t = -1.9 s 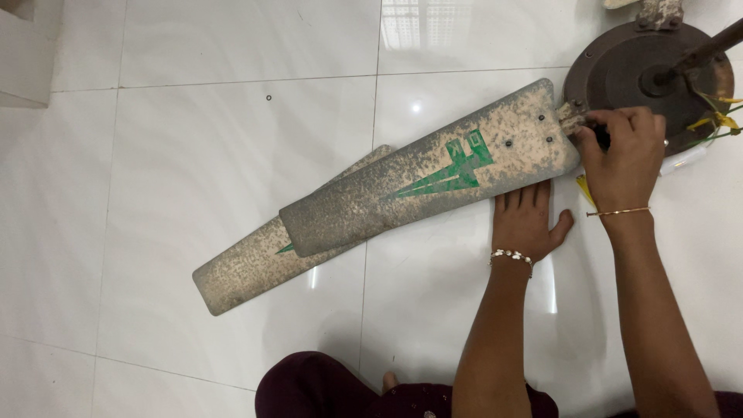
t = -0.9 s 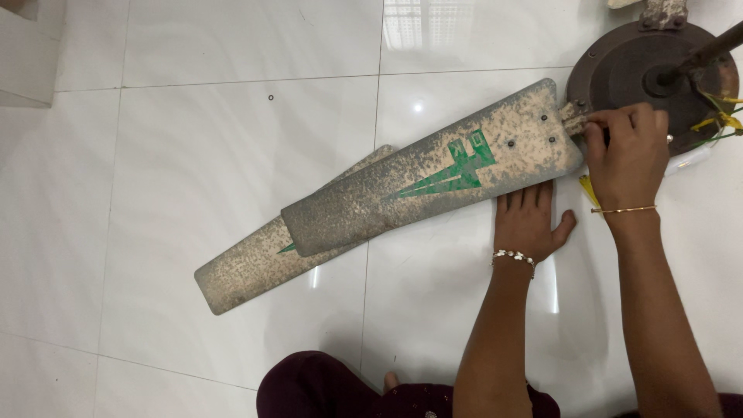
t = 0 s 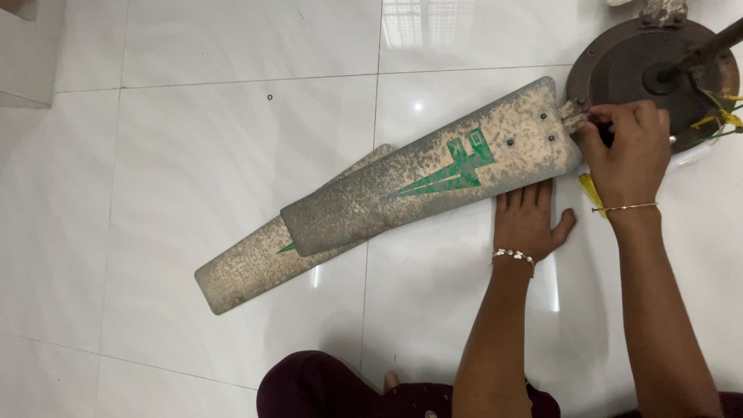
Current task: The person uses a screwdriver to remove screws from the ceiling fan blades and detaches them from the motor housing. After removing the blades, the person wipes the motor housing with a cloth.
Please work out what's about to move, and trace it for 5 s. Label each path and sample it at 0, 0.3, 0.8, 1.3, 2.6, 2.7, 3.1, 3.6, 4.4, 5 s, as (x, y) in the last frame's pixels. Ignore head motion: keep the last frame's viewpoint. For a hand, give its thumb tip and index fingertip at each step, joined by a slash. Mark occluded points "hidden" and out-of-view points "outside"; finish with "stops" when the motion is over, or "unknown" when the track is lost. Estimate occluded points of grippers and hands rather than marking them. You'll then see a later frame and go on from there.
speckled fan blade with green logo: (437, 173) (437, 173) (437, 173) (437, 173) (421, 179) (421, 179) (424, 178) stops
left hand: (570, 213)/(545, 172) (569, 214)/(545, 172) (570, 213)/(545, 170) (571, 212)/(545, 169) (531, 158)/(538, 147) (530, 155)/(538, 148) (538, 153)/(539, 144) (541, 150)/(539, 141) (541, 148)/(544, 144) (542, 148)/(549, 142)
right hand: (593, 133)/(594, 127) (594, 133)/(596, 126) (592, 130)/(597, 127) (594, 125)/(597, 125) (589, 119)/(597, 112) (595, 123)/(593, 111) (587, 123)/(600, 115) (587, 127)/(594, 108) (593, 125)/(593, 115) (600, 121)/(602, 115)

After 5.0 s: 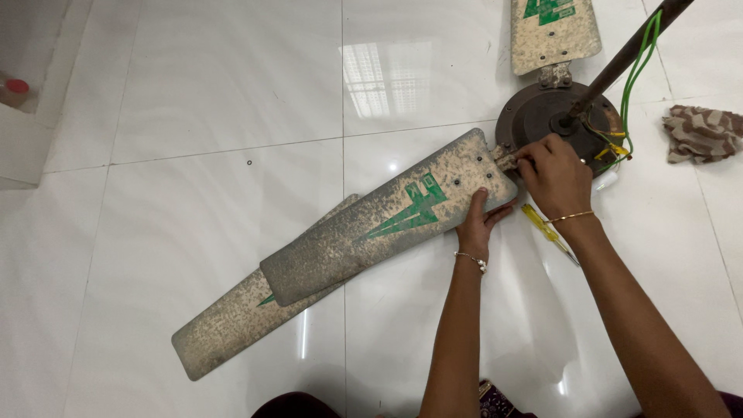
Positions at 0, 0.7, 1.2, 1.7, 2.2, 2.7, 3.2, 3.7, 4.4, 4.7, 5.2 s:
right hand: (522, 163)/(522, 158) (617, 216)/(616, 217) (627, 222)/(624, 225) (625, 222)/(629, 216) (544, 162)/(544, 159) (505, 150)/(519, 141) (502, 152)/(515, 141) (505, 152)/(508, 141) (503, 151)/(506, 142) (502, 149)/(513, 142) (501, 150)/(513, 142)

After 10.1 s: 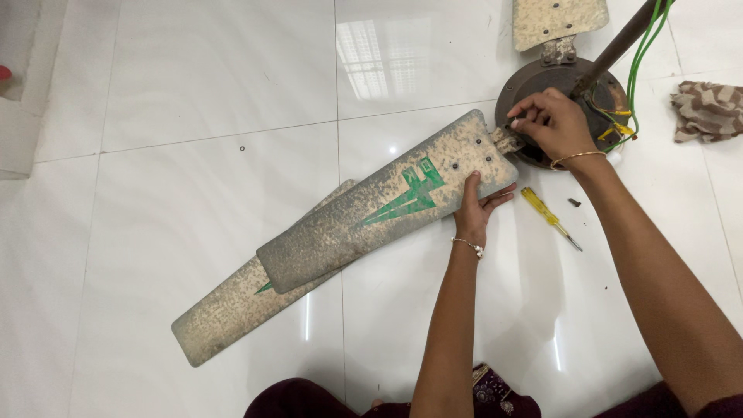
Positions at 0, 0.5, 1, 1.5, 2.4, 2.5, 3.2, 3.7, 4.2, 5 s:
speckled fan blade with green logo: (391, 201) (394, 199) (402, 200) (404, 198) (402, 201) (401, 201) (375, 226) (340, 230) stops
speckled fan blade with green logo: (560, 20) (560, 20) (560, 20) (560, 20) (560, 20) (560, 20) (538, 24) (539, 30) (535, 35) (489, 28)
dark fan motor housing with rod: (562, 109) (562, 109) (562, 109) (562, 109) (563, 113) (563, 112) (563, 114) (565, 118) (565, 124) (561, 119)
small dark screw: (510, 121) (534, 138) (647, 164) (625, 178) (591, 198) stops
left hand: (477, 171)/(490, 169) (477, 172)/(488, 169) (472, 173)/(487, 173) (474, 173)/(489, 173) (483, 175)/(489, 173) (487, 177)/(488, 172) (449, 201)/(453, 194) (409, 207)/(418, 198) (513, 234)/(479, 193) (510, 229)/(475, 193)
right hand: (515, 129)/(513, 115) (540, 146)/(542, 136) (645, 173)/(650, 174) (604, 211)/(600, 203) (545, 107)/(593, 82) (545, 108)/(591, 86) (548, 113)/(595, 87) (550, 115)/(594, 89) (530, 132)/(597, 93) (528, 130)/(591, 101)

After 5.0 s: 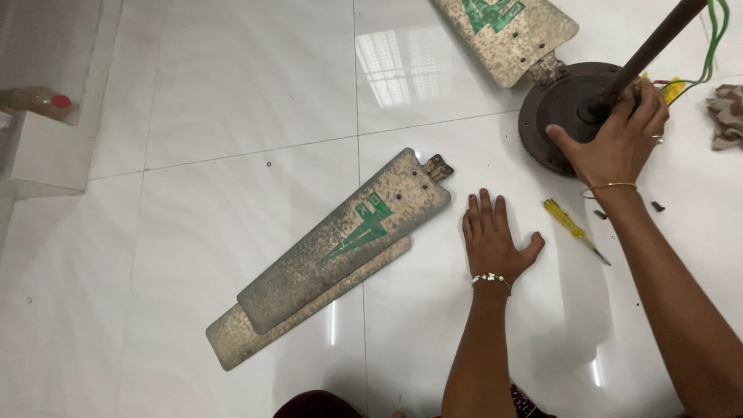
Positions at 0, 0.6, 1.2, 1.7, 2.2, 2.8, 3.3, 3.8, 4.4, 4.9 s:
speckled fan blade with green logo: (505, 30) (492, 34) (405, 108) (404, 108) (409, 110) (400, 138) (396, 164) (400, 201) (412, 201) (412, 201)
yellow screwdriver: (576, 231) (576, 231) (576, 231) (576, 231) (576, 231) (576, 231) (576, 231) (576, 231) (576, 231) (562, 212)
right hand: (553, 132)/(623, 97) (542, 130)/(621, 88) (561, 152)/(636, 104) (548, 133)/(635, 97) (468, 134)/(447, 99) (463, 154)/(445, 125) (440, 157)/(451, 109) (450, 167)/(453, 130) (622, 197)/(623, 198) (555, 217)/(560, 200)

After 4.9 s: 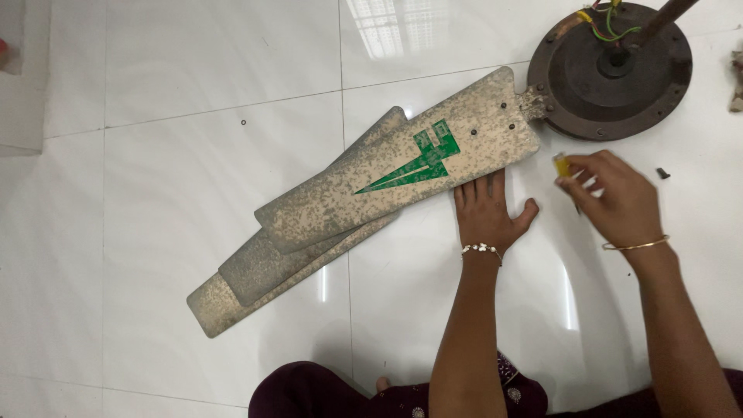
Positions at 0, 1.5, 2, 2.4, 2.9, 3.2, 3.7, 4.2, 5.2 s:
yellow screwdriver: (567, 178) (562, 83) (561, 88) (565, 90) (557, 85) stops
right hand: (557, 183)/(562, 164) (584, 77)/(604, 49) (587, 76)/(603, 61) (597, 80)/(605, 57) (590, 79)/(600, 60) (593, 80)/(596, 57) (583, 73)/(591, 56) (591, 73)/(602, 57) (597, 74)/(610, 48)

